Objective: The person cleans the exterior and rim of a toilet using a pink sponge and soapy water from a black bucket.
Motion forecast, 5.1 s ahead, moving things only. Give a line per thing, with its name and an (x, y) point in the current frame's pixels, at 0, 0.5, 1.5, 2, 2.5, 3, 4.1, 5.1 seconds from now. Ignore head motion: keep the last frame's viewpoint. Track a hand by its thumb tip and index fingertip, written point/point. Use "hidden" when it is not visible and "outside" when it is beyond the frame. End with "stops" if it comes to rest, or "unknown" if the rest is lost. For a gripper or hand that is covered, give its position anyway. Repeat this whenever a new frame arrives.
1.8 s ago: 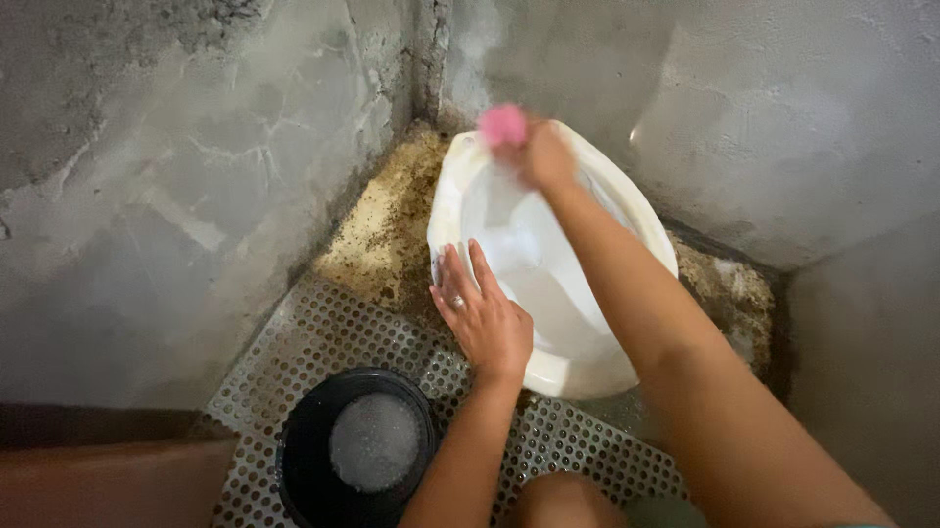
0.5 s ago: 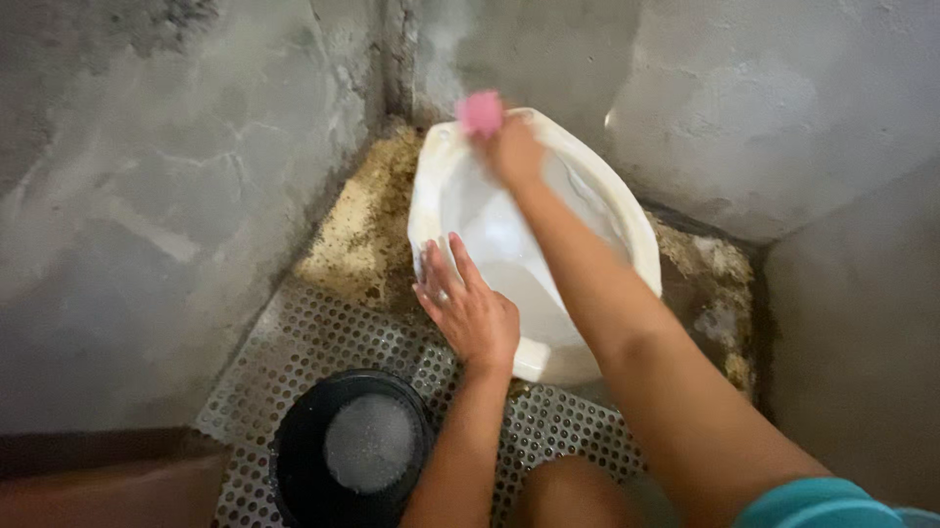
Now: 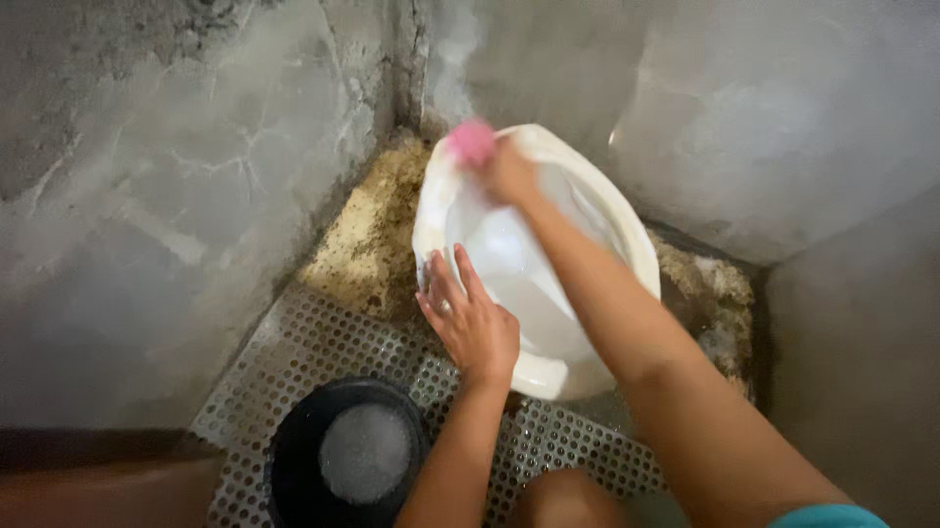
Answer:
pink scrubbing sponge: (472, 144) (426, 173) (457, 178) (448, 210) (459, 156) (482, 115) (513, 147) (491, 129)
left hand: (490, 306)/(453, 247) (492, 310)/(454, 248) (487, 297)/(439, 244) (486, 299)/(438, 247) (485, 302)/(440, 247) (486, 306)/(440, 249) stops
right hand: (464, 163)/(478, 148) (423, 192)/(420, 153) (451, 201)/(474, 172) (454, 227)/(455, 182) (456, 173)/(493, 168) (460, 130)/(490, 107) (506, 163)/(530, 143) (460, 151)/(497, 125)

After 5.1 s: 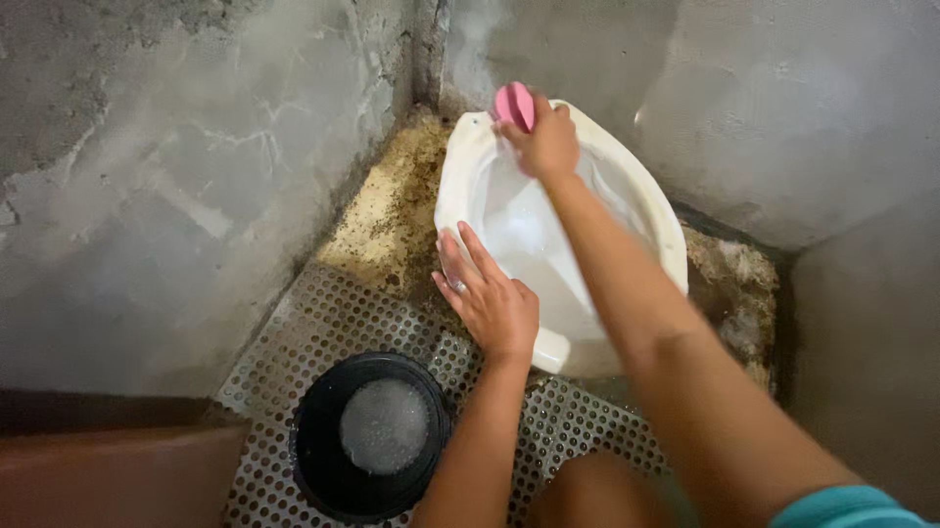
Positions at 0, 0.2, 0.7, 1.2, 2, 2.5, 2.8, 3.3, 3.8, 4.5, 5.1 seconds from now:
pink scrubbing sponge: (514, 107) (434, 161) (441, 175) (448, 145) (459, 99) (494, 97) (534, 99) (481, 114) (471, 123) (467, 205) (547, 291)
left hand: (505, 280)/(456, 227) (504, 277)/(457, 223) (510, 280)/(457, 227) (477, 263)/(453, 223) (506, 277)/(454, 223) (500, 278)/(448, 226) (497, 279)/(445, 227) (496, 279)/(445, 228) (498, 277)/(450, 223) (499, 277)/(444, 225) (550, 282)/(534, 269)
right hand: (482, 129)/(519, 103) (437, 189)/(440, 150) (447, 191)/(456, 176) (396, 117)/(426, 121) (445, 104)/(472, 102) (490, 117)/(521, 109) (506, 120)/(536, 104) (468, 133)/(497, 100) (464, 149)/(493, 119) (458, 215)/(475, 188) (523, 363)/(571, 285)

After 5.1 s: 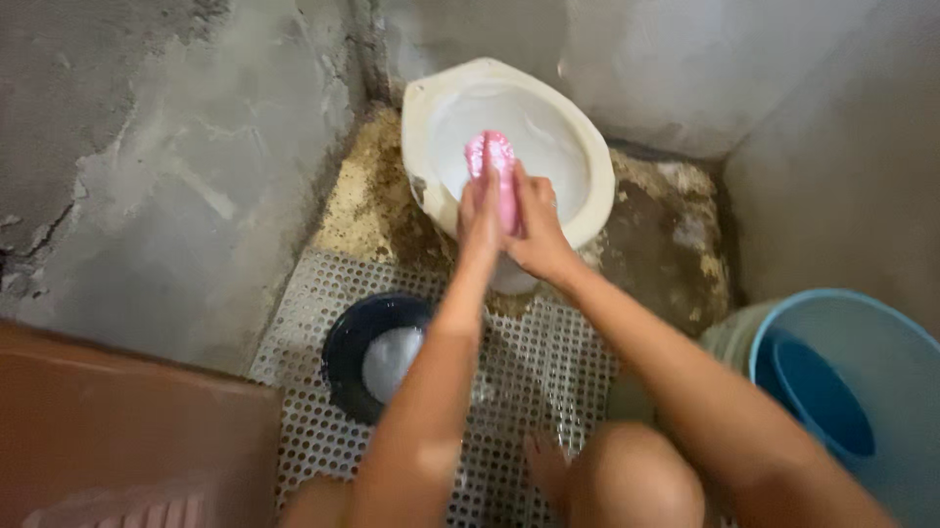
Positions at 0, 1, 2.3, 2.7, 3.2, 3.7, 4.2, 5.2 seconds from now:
pink scrubbing sponge: (495, 173) (490, 41) (537, 69) (488, 44) (550, 94) (535, 69) (489, 49) (587, 148)
left hand: (495, 163)/(484, 166) (499, 57)/(484, 37) (540, 94)/(521, 64) (527, 79)/(500, 48) (548, 89)/(517, 66) (528, 76)/(507, 54) (506, 63)/(480, 53) (583, 170)/(575, 140)
right hand: (488, 231)/(512, 163) (566, 191)/(610, 168) (565, 192)/(610, 163) (565, 195)/(609, 167) (563, 191)/(608, 161) (562, 189)/(608, 162) (563, 194)/(607, 168) (561, 186)/(603, 169)

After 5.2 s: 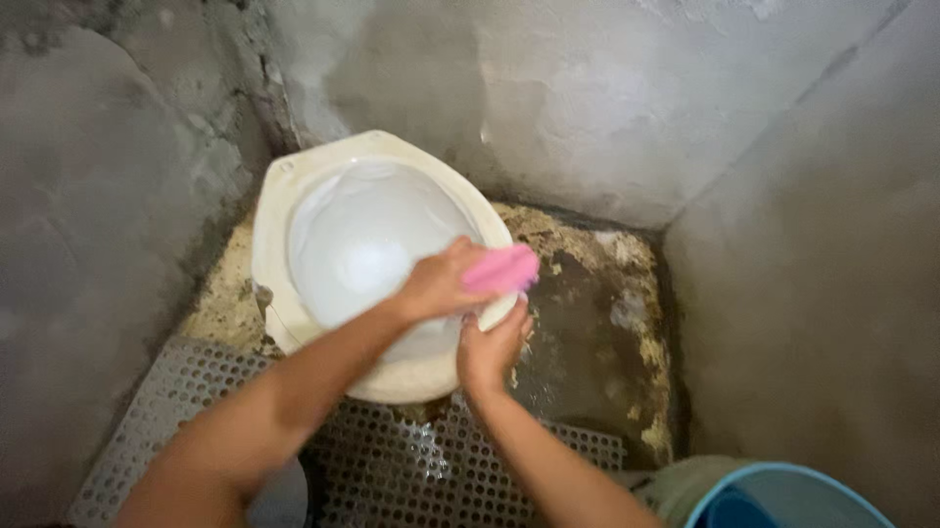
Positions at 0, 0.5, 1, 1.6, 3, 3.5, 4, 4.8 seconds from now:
pink scrubbing sponge: (501, 271) (486, 209) (520, 249) (471, 193) (362, 144) (442, 181) (504, 242) (489, 335)
left hand: (495, 299)/(490, 258) (480, 230)/(462, 205) (514, 263)/(504, 243) (468, 207)/(474, 195) (379, 169)/(340, 147) (437, 197)/(409, 163) (499, 254)/(483, 216) (486, 364)/(476, 318)
right hand: (471, 315)/(522, 293) (472, 316)/(522, 291) (471, 318)/(527, 298) (469, 320)/(525, 295) (473, 323)/(530, 298) (473, 320)/(530, 296) (475, 321)/(533, 300) (549, 299)/(514, 301)

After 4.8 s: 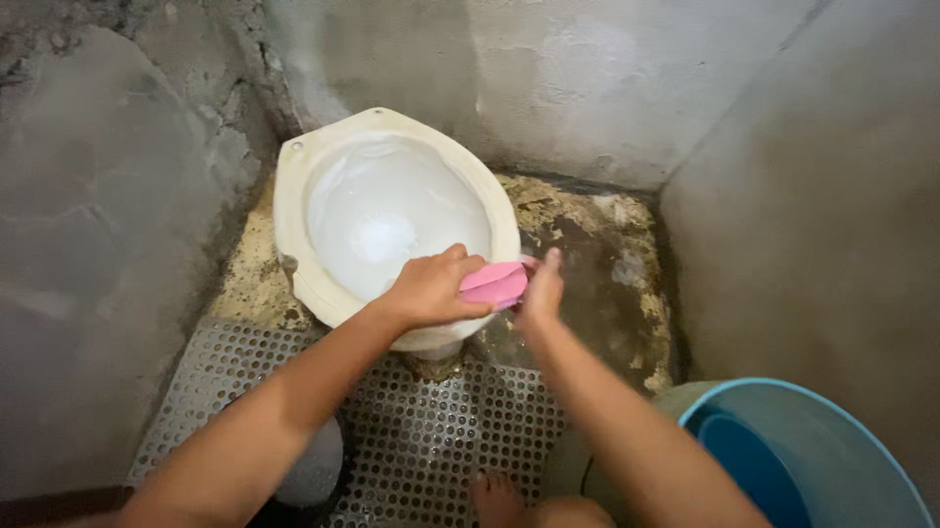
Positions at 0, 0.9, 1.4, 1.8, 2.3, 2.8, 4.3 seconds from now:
pink scrubbing sponge: (495, 285) (524, 235) (528, 221) (523, 262) (394, 314) (355, 307) (288, 236)
left hand: (493, 310)/(483, 271) (521, 260)/(496, 223) (529, 252)/(509, 217) (531, 295)/(516, 252) (407, 328)/(369, 314) (375, 318)/(335, 300) (316, 250)/(278, 246)
right hand: (552, 255)/(520, 259) (587, 205)/(582, 197) (596, 202)/(590, 195) (599, 197)/(596, 192) (570, 200)/(566, 192) (494, 258)/(538, 256) (489, 273)/(555, 251)

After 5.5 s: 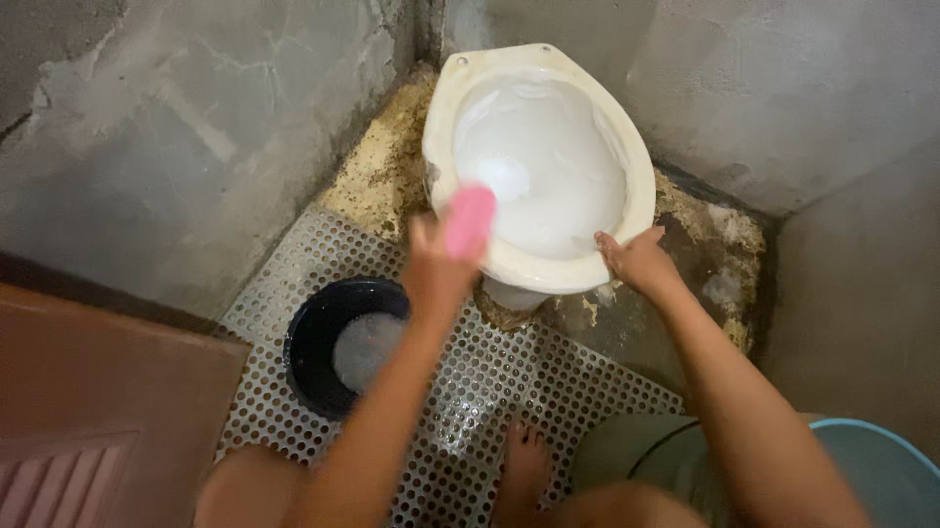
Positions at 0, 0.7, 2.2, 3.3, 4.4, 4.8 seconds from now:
pink scrubbing sponge: (468, 221) (450, 211) (442, 213) (603, 234) (626, 252) (588, 251)
left hand: (486, 244)/(443, 210) (467, 225)/(429, 193) (463, 237)/(421, 220) (420, 356)/(404, 331) (325, 382)/(260, 382) (361, 361)/(308, 336)
right hand: (597, 236)/(670, 229) (597, 235)/(663, 233) (611, 231)/(645, 245) (588, 241)/(626, 236) (605, 270)/(646, 243) (572, 266)/(612, 250)

